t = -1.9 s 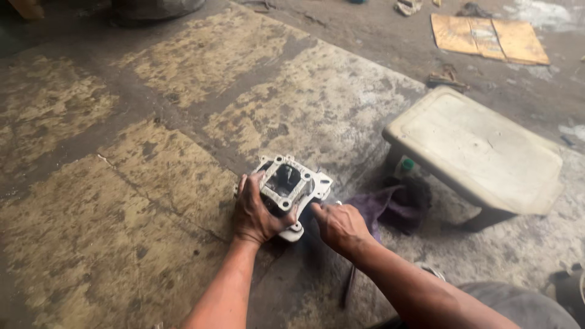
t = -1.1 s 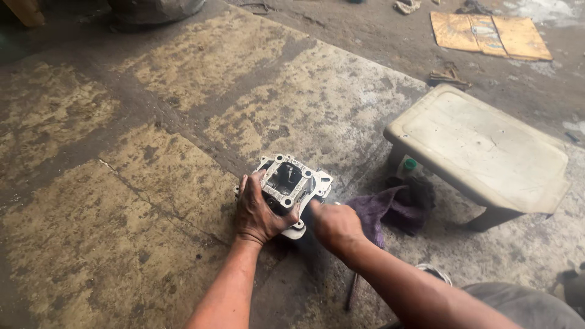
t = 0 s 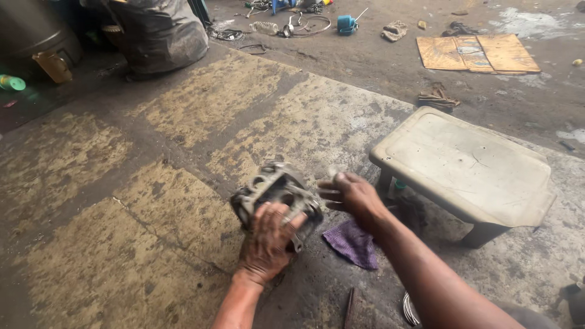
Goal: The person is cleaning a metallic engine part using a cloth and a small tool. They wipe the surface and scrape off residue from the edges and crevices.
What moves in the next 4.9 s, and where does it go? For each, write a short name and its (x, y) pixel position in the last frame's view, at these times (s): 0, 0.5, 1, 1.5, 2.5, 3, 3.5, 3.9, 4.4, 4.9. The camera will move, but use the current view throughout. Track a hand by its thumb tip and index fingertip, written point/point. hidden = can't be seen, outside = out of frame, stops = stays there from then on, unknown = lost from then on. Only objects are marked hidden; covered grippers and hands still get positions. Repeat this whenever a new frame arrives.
metal engine cylinder head: (277, 203) (266, 219) (260, 220) stops
small metal scraper tool: (333, 179) (322, 212) hidden hidden hidden (302, 231) (300, 228) (298, 232) hidden hidden
left hand: (286, 230)/(303, 212) (268, 219)/(221, 190) (273, 228)/(240, 198) (273, 229)/(239, 200) stops
right hand: (335, 177)/(325, 179) (331, 208)/(327, 214) (309, 234)/(302, 231) (303, 232)/(300, 232) (293, 233)/(295, 239) (308, 232)/(303, 231) (306, 230)/(305, 245) (300, 233)/(305, 238) (297, 230)/(299, 236) (296, 227)/(299, 232)

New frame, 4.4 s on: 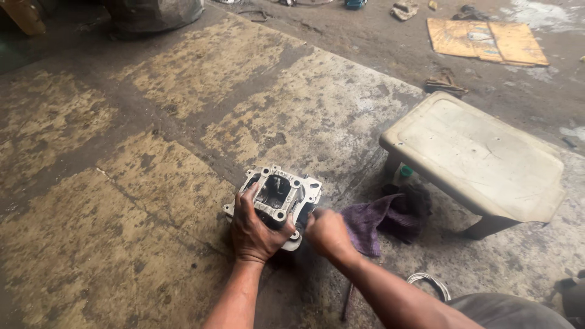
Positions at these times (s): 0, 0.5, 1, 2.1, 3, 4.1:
right hand: (310, 215)/(311, 221) (310, 212)/(312, 216) (307, 222)/(308, 226) (300, 222)/(302, 231) (304, 229)/(310, 235) (297, 233)/(299, 239)

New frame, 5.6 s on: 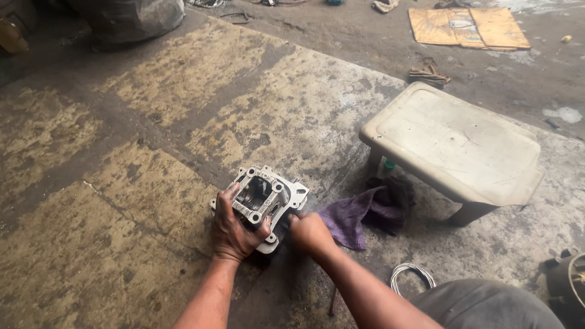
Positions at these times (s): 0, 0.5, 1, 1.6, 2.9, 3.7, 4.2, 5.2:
right hand: (292, 225)/(292, 224) (293, 222)/(297, 229) (288, 220)/(289, 226) (286, 220)/(289, 224) (287, 217)/(292, 220) (287, 217)/(292, 223) (319, 225)/(315, 225) (323, 226)/(312, 211)

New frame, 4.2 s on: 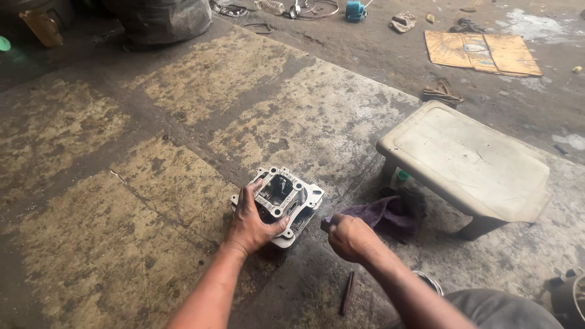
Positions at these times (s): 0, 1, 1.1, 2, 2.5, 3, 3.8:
small metal scraper tool: (329, 222) (320, 218) (314, 228) (322, 220) (313, 227) stops
right hand: (333, 227)/(327, 227) (336, 229)/(325, 214) (337, 233)/(324, 217) (327, 226)/(333, 236) (314, 227)/(318, 230) (321, 225)/(326, 229) (315, 225)/(323, 229)

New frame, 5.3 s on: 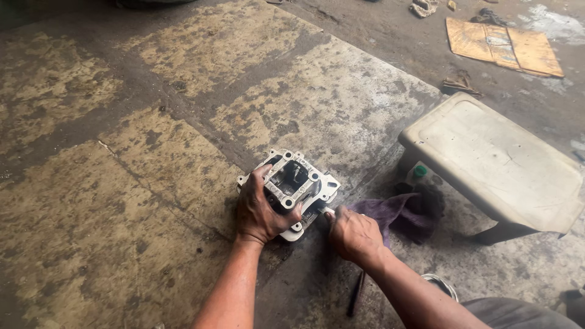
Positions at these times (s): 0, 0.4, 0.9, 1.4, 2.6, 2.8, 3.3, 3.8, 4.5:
small metal scraper tool: (329, 212) (329, 212) (327, 216) (354, 208) (314, 222) (312, 225) (308, 234) (315, 224) (326, 211)
purple cloth: (393, 215) (393, 215) (393, 215) (393, 215) (378, 221) (352, 243) (371, 230) (379, 249) (396, 240)
left hand: (300, 203)/(268, 166) (297, 204)/(267, 165) (295, 208)/(270, 165) (295, 208)/(271, 165) (302, 204)/(271, 167) (302, 207)/(271, 168) (299, 206)/(270, 170) (301, 205)/(270, 174) (301, 212)/(260, 176)
right hand: (329, 217)/(338, 219) (334, 217)/(338, 220) (334, 220)/(338, 222) (354, 199)/(358, 206) (311, 241)/(311, 236) (353, 249)/(353, 242) (316, 230)/(305, 215) (384, 240)/(382, 235) (339, 215)/(325, 205)

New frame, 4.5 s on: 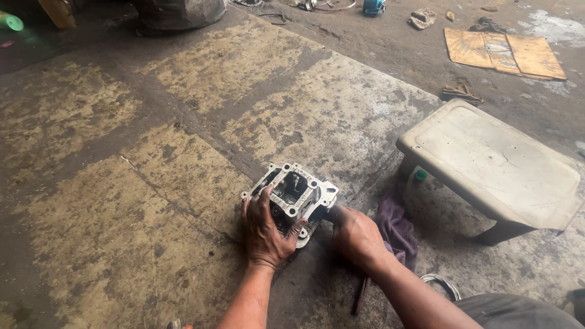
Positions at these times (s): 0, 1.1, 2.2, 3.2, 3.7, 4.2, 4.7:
small metal scraper tool: (329, 217) (325, 229) hidden hidden hidden hidden hidden
right hand: (342, 220)/(328, 211) (338, 240)/(339, 229) (312, 261)/(312, 260) (311, 259)/(304, 251) (324, 233)/(318, 228) (326, 230)/(323, 224) (327, 228)/(316, 213)

